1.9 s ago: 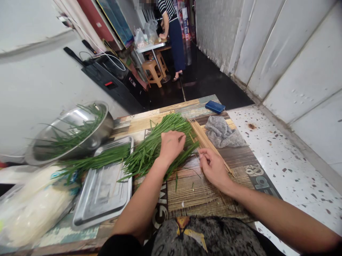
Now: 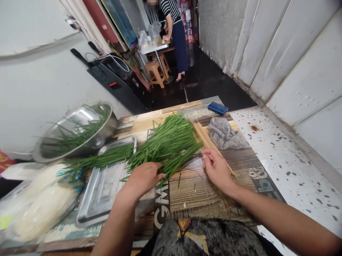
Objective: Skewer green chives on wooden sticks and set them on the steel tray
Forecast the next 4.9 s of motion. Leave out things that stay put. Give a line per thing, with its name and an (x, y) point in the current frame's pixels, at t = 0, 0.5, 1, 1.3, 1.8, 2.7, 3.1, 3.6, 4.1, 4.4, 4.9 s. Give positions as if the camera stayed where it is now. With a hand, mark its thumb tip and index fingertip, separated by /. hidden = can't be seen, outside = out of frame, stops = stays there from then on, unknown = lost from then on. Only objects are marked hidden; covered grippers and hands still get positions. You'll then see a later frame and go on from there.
left hand: (164, 172)/(164, 166) (177, 145)/(178, 143) (188, 142)/(188, 141) (186, 138)/(188, 138) (188, 137)/(190, 134) (188, 136)/(191, 140) (189, 141)/(193, 138) (183, 144)/(184, 143) (187, 143)/(187, 143) (186, 140)/(187, 141) (186, 137)/(188, 136)

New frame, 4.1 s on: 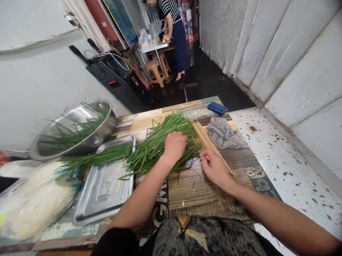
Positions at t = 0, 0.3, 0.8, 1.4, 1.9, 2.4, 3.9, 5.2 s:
left hand: (186, 143)/(186, 143) (186, 139)/(186, 141) (186, 136)/(188, 136) (187, 135)/(187, 139) (186, 135)/(187, 134) (186, 136)/(188, 138) (188, 141)/(189, 140) (188, 137)/(189, 136)

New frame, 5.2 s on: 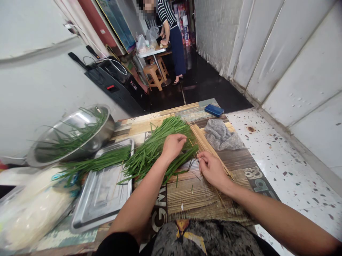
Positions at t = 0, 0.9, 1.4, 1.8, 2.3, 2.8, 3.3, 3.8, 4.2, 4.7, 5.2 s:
left hand: (185, 140)/(187, 139) (187, 140)/(188, 139) (176, 142)/(179, 141) (174, 161)/(178, 158) (158, 177)/(159, 176) (174, 160)/(179, 157) (128, 161)/(129, 163) (180, 175)/(179, 178) (143, 174)/(146, 168) (133, 128)/(132, 122) (170, 140)/(160, 123)

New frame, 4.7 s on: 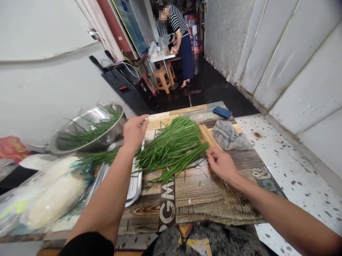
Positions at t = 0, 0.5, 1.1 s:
left hand: (149, 122)/(147, 117) (180, 137)/(171, 121) (185, 145)/(183, 129)

